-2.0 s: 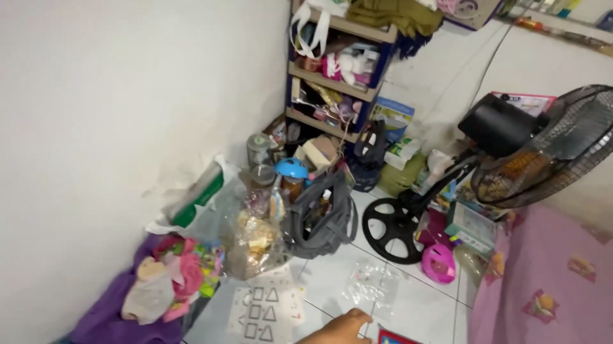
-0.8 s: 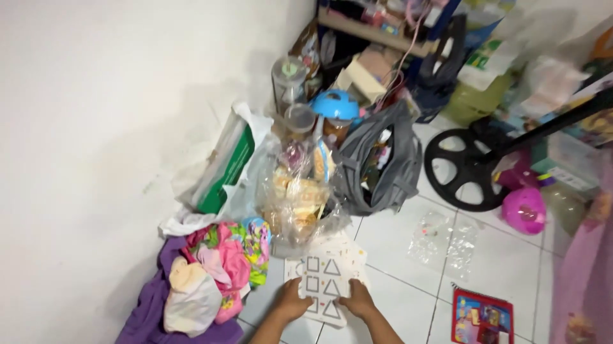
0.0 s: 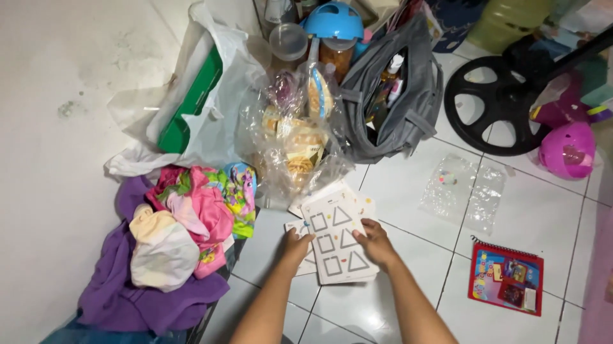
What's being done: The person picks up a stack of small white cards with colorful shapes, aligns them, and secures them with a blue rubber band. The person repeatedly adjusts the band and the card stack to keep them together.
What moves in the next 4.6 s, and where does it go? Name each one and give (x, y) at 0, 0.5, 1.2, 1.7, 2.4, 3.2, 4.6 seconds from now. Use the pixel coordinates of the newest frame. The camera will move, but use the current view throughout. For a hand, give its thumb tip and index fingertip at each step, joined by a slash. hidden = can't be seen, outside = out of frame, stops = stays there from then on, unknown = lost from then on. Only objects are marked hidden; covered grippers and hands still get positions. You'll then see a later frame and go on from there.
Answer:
stack of white shape cards: (336, 241) (347, 266) (377, 297) (394, 299) (418, 301) (488, 325) (479, 341)
left hand: (313, 238)/(296, 229) (301, 238)/(285, 222) (337, 261)/(346, 252) (358, 254)/(366, 246) (382, 289)/(393, 258) (443, 332)/(456, 269) (388, 335)/(406, 267)
right hand: (354, 232)/(358, 227) (374, 254)/(365, 253) (403, 275)/(405, 251) (430, 276)/(431, 255) (459, 260)/(445, 248) (464, 338)/(447, 308) (524, 278)/(500, 259)

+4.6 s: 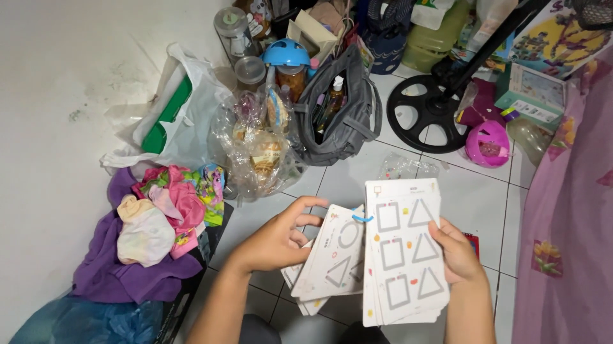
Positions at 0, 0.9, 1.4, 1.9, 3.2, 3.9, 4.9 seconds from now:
stack of white shape cards: (383, 253) (379, 228) (359, 230) (372, 238) (365, 216) (337, 184) (326, 183)
blue plastic binder ring: hidden hidden (298, 253) (327, 263) (348, 258) (340, 236) (328, 219)
left hand: (314, 252)/(325, 202) (312, 235)/(322, 209) (379, 243)/(358, 198) (322, 255)/(312, 200) (348, 228)/(346, 233) (328, 213)/(325, 210) (316, 206)/(319, 204)
right hand: (434, 224)/(419, 215) (450, 213)/(433, 202) (389, 227)/(386, 211) (414, 223)/(394, 211) (398, 217)/(416, 202) (346, 227)/(339, 229) (331, 235)/(331, 228)

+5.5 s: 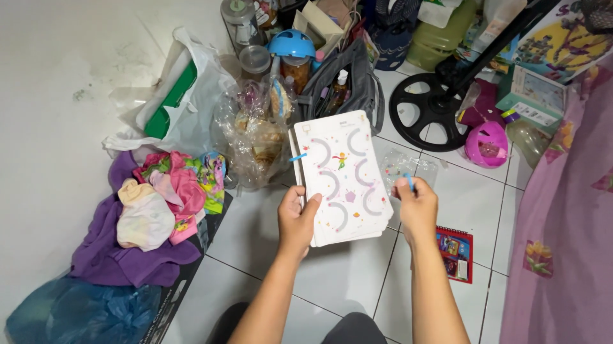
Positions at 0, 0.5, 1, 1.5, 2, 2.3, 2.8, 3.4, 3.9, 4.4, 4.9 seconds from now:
stack of white shape cards: (342, 179) (349, 198) (353, 203) (382, 179) (367, 178) (361, 189) (359, 209) (359, 208) (370, 194) stops
blue plastic binder ring: (408, 181) hidden hidden hidden hidden (431, 189) (362, 193) (373, 194) (373, 197) (375, 196) (378, 190)
left hand: (319, 196)/(316, 195) (328, 197)/(318, 178) (337, 193)/(333, 181) (334, 195)/(320, 174) (315, 180)/(298, 162) (313, 183)/(309, 172) (336, 198)/(327, 185) (341, 202)/(333, 189) (356, 212)/(351, 199) (359, 215)/(357, 203) (363, 216)/(358, 201)
right hand: (394, 182)/(390, 184) (375, 215)/(372, 191) (368, 202)/(368, 190) (398, 190)/(397, 176) (425, 202)/(409, 192) (444, 198)/(432, 198) (379, 190)/(373, 196) (389, 188)/(382, 199) (393, 181)/(386, 194) (393, 178)/(388, 193) (392, 174)/(388, 187)

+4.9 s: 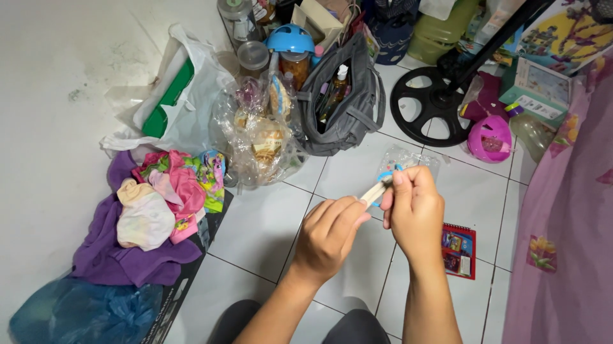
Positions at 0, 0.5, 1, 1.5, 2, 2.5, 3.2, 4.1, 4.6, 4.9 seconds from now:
stack of white shape cards: (376, 193) (384, 187) (369, 228) (366, 243) (367, 237) (383, 235) (404, 232) (385, 228) (389, 207) (395, 180)
blue plastic binder ring: (382, 189) (390, 194) (384, 199) (383, 194) (400, 196) (425, 197) (448, 204) (406, 186) (405, 187) (408, 194)
left hand: (367, 217)/(362, 202) (361, 215)/(364, 204) (363, 213)/(355, 202) (371, 206)/(358, 199) (388, 213)/(372, 197) (393, 223)/(379, 195) (378, 220)/(394, 205) (384, 225)/(382, 215) (368, 220)/(377, 200) (363, 220)/(374, 197)
right hand: (397, 172)/(393, 186) (408, 198)/(395, 202) (387, 212)/(384, 212) (390, 193)/(384, 198) (409, 195)/(403, 198) (435, 194)/(422, 196) (442, 196)/(443, 202) (417, 181)/(411, 187) (414, 188)/(409, 184) (408, 205)/(405, 199)

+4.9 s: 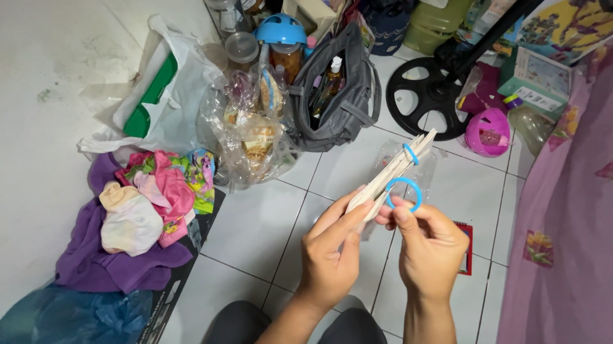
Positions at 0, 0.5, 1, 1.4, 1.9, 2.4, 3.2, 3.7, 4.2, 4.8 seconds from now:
stack of white shape cards: (388, 182) (387, 210) (382, 241) (382, 243) (377, 219) (358, 173) (361, 183) (373, 183) (360, 194) (365, 217)
blue plastic binder ring: (403, 195) (403, 189) (404, 190) (396, 193) (463, 215) (410, 211) (365, 216) (367, 225) (392, 169) (364, 178)
left hand: (354, 223)/(366, 200) (357, 225)/(369, 203) (363, 222)/(372, 206) (358, 222)/(367, 204) (316, 208)/(323, 191) (302, 188)/(295, 155) (308, 188)/(304, 168) (313, 188)/(314, 178) (324, 194)/(325, 184) (338, 208)/(342, 198)
right hand: (402, 207)/(400, 200) (399, 204)/(401, 205) (410, 197)/(407, 197) (403, 199)/(399, 200) (473, 217)/(464, 219) (419, 219)/(410, 218) (383, 218)/(374, 215) (379, 226)/(371, 222) (402, 185)/(396, 181) (363, 192)/(368, 193)

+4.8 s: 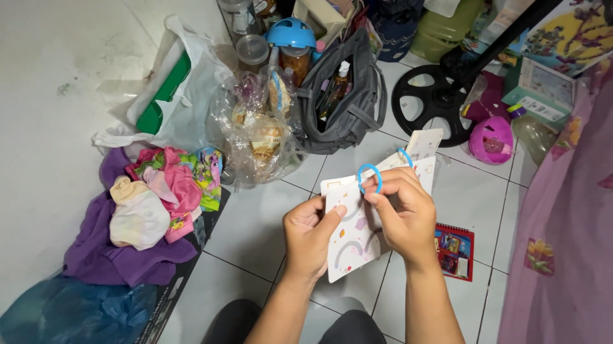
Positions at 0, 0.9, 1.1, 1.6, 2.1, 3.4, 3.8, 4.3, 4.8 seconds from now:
stack of white shape cards: (369, 218) (381, 236) (399, 242) (452, 225) (467, 212) (411, 208) (401, 215) (417, 216) (412, 232)
blue plastic binder ring: (369, 180) (406, 206) (429, 220) (575, 187) (574, 120) (437, 213) (439, 215) (460, 237) (457, 237)
left hand: (342, 209)/(346, 199) (358, 221)/(370, 202) (367, 224)/(377, 201) (406, 263)/(408, 196) (399, 217)/(375, 164) (388, 212)/(399, 195) (385, 213)/(409, 190) (394, 228)/(414, 195) (379, 230)/(402, 219)
right hand: (368, 193)/(373, 195) (406, 211)/(409, 210) (429, 223)/(436, 220) (547, 201)/(549, 197) (542, 155)/(549, 139) (437, 211)/(437, 208) (439, 213)/(440, 211) (456, 227)/(457, 224) (453, 228)/(461, 228)

